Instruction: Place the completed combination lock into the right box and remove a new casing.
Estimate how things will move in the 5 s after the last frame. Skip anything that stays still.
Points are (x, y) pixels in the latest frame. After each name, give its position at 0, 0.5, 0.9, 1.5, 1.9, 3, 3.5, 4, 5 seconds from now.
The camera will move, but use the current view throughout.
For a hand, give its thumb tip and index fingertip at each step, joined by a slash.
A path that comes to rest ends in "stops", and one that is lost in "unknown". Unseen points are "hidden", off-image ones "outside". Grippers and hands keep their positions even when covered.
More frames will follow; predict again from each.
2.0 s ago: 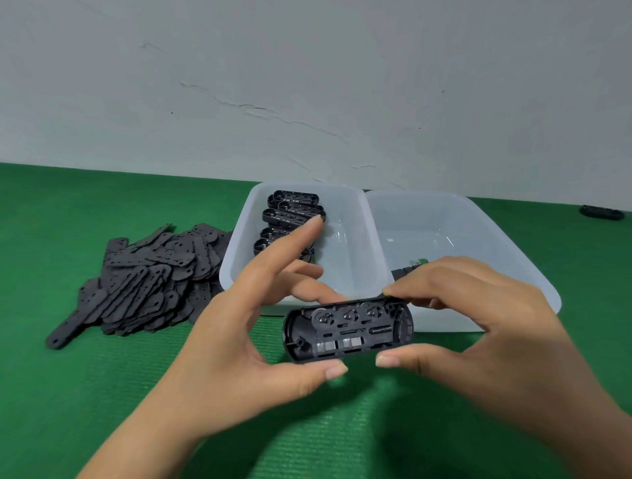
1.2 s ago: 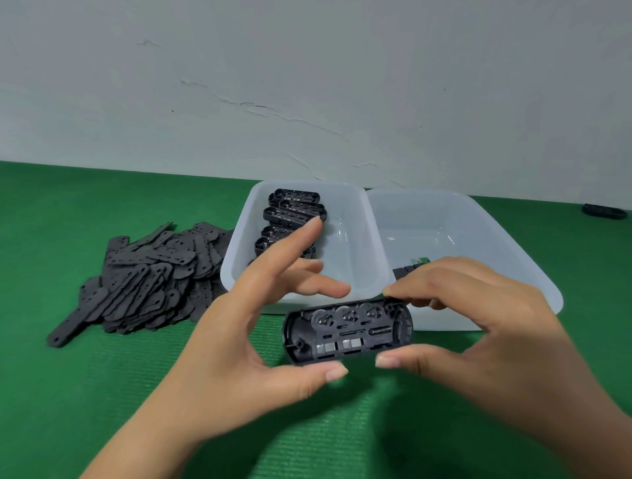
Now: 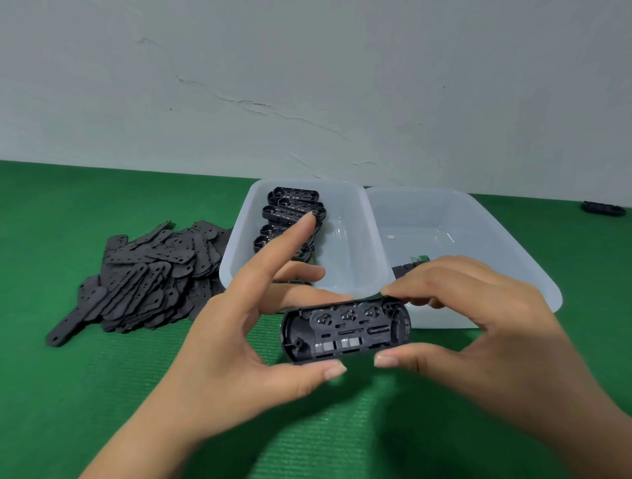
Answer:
black combination lock casing: (346, 330) (344, 328) (340, 333) (342, 326) (340, 330) (337, 338) (335, 342) (333, 346) (334, 348)
left hand: (347, 364)/(311, 215) (349, 359)/(311, 213) (358, 372)/(349, 253) (362, 354)/(349, 291) (360, 360)/(353, 279) (358, 375)/(344, 296) (358, 373)/(353, 274) (355, 373)/(346, 248) (352, 374)/(344, 241)
right hand: (376, 360)/(378, 300) (373, 359)/(375, 298) (371, 361)/(372, 300) (372, 358)/(376, 299) (369, 362)/(373, 300) (365, 375)/(370, 315) (365, 382)/(366, 317) (363, 386)/(364, 318) (366, 388)/(367, 319)

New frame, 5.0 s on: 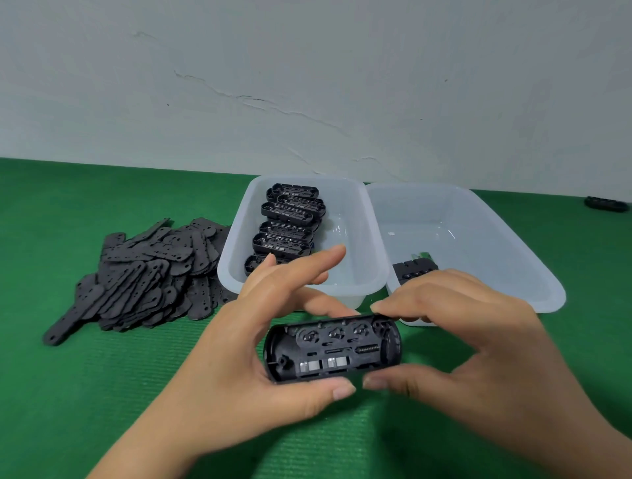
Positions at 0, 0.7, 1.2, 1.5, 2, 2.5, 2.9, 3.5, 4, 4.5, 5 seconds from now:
black combination lock casing: (333, 349) (339, 341) (341, 341) (341, 342) (339, 344) (339, 342) (338, 345) (346, 336) (344, 342) stops
left hand: (352, 375)/(343, 238) (355, 368)/(314, 229) (355, 370)/(320, 233) (352, 370)/(319, 235) (354, 372)/(314, 237) (349, 372)/(310, 237) (351, 376)/(309, 238) (341, 365)/(290, 231) (345, 363)/(302, 231) (344, 363)/(297, 228) (347, 372)/(308, 236)
right hand: (366, 390)/(367, 319) (369, 380)/(373, 312) (371, 381)/(374, 315) (371, 382)/(374, 315) (372, 384)/(372, 315) (371, 384)/(371, 315) (371, 383)/(371, 314) (376, 378)/(377, 308) (374, 377)/(375, 308) (374, 381)/(372, 311) (373, 381)/(370, 312)

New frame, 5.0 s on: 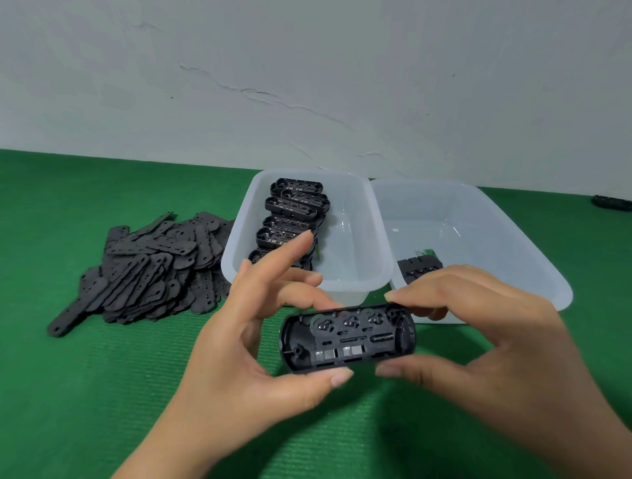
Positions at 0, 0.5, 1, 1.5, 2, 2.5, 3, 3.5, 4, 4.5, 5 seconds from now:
black combination lock casing: (348, 338) (342, 343) (354, 357) (356, 364) (347, 361) (350, 361) (339, 350) (339, 351) (338, 354) (342, 354) (350, 351)
left hand: (353, 368)/(315, 230) (369, 398)/(350, 296) (384, 425)/(367, 344) (390, 453)/(377, 361) (370, 411)/(358, 359) (381, 424)/(368, 353) (365, 413)/(356, 345) (372, 418)/(349, 343) (371, 420)/(349, 345) (373, 429)/(342, 321) (364, 425)/(339, 340)
right hand: (379, 377)/(377, 308) (376, 390)/(369, 319) (365, 462)/(349, 314) (381, 378)/(357, 347) (360, 361)/(356, 352) (355, 356)/(352, 352) (361, 401)/(353, 330) (361, 395)/(350, 326) (369, 396)/(346, 315) (375, 399)/(353, 314) (384, 389)/(362, 310)

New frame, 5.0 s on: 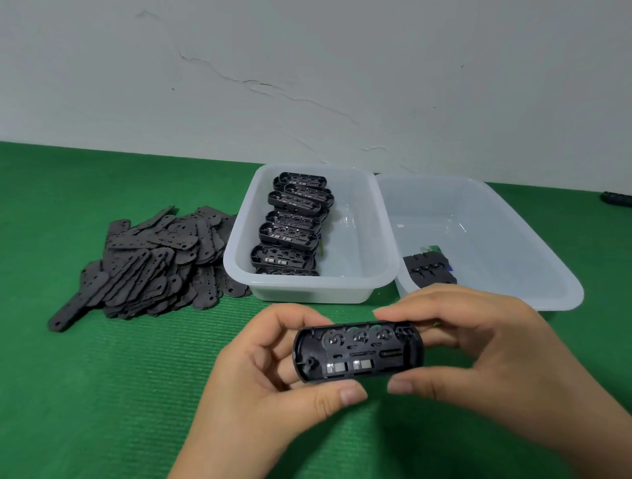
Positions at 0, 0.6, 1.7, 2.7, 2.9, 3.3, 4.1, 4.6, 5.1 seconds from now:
black combination lock casing: (357, 352) (356, 354) (359, 326) (362, 340) (364, 342) (364, 329) (360, 327) (347, 328) (359, 329)
left hand: (372, 429)/(346, 341) (369, 439)/(353, 342) (362, 373)/(364, 291) (364, 335)/(390, 362) (396, 374)/(378, 324) (366, 330)/(354, 300) (351, 327)/(345, 301) (361, 397)/(350, 300) (369, 391)/(365, 300)
right hand: (393, 392)/(369, 309) (392, 393)/(368, 310) (391, 376)/(376, 292) (391, 335)/(371, 337) (375, 352)/(362, 343) (361, 330)/(354, 317) (356, 318)/(349, 318) (396, 395)/(387, 246) (386, 383)/(377, 286)

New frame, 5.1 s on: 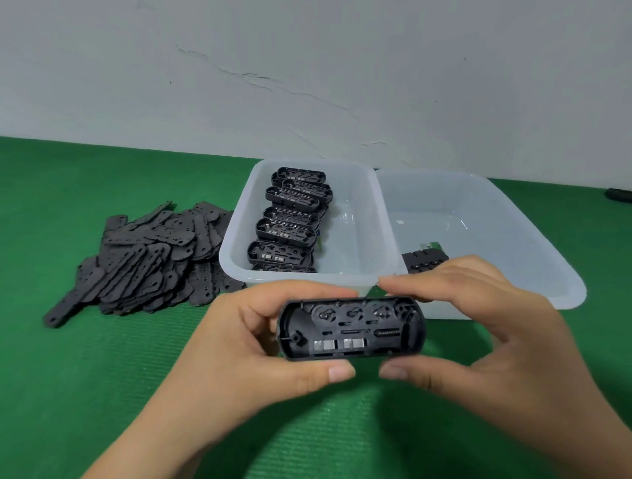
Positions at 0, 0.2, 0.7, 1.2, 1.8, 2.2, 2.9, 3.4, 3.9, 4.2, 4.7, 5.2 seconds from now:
black combination lock casing: (352, 329) (351, 328) (346, 335) (339, 339) (337, 338) (338, 337) (307, 310) (314, 308) (349, 329) (347, 329) (348, 331) (342, 331)
left hand: (362, 393)/(359, 298) (359, 376)/(357, 290) (348, 387)/(342, 257) (351, 376)/(333, 237) (352, 369)/(330, 235) (352, 377)/(332, 236) (319, 357)/(311, 288) (324, 353)/(317, 285) (365, 371)/(364, 297) (360, 374)/(359, 296) (363, 377)/(362, 299) (358, 376)/(357, 300)
right hand: (379, 384)/(371, 284) (376, 381)/(368, 291) (380, 389)/(362, 284) (375, 385)/(361, 271) (373, 385)/(359, 278) (374, 387)/(361, 273) (399, 408)/(398, 399) (409, 410)/(424, 408) (351, 312)/(358, 310) (359, 312)/(361, 316) (360, 315)/(365, 317) (353, 317)/(346, 317)

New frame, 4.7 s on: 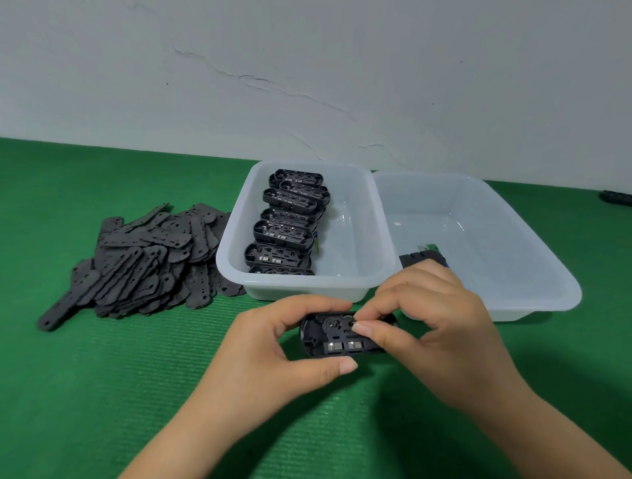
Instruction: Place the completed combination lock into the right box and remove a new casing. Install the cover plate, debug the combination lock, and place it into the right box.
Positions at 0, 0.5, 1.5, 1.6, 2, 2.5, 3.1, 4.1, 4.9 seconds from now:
black combination lock casing: (346, 334) (339, 334) (316, 368) (315, 368) (315, 368) (315, 368) (315, 368) (315, 368) (312, 381)
flat black perforated cover plate: hidden hidden hidden hidden hidden (322, 291) (328, 291) (328, 325) (316, 365)
left hand: (361, 381)/(359, 302) (355, 380)/(354, 303) (180, 299)/(177, 267) (170, 308)/(159, 275) (170, 300)/(157, 288) (362, 355)/(350, 323) (309, 292)/(295, 279) (305, 308)/(312, 321) (298, 397)/(303, 349)
right hand: (358, 318)/(362, 320) (350, 320)/(343, 319) (328, 393)/(320, 325) (325, 408)/(319, 329) (335, 359)/(332, 320) (328, 317)/(324, 324) (377, 287)/(368, 261) (360, 324)/(355, 321) (333, 356)/(332, 355)

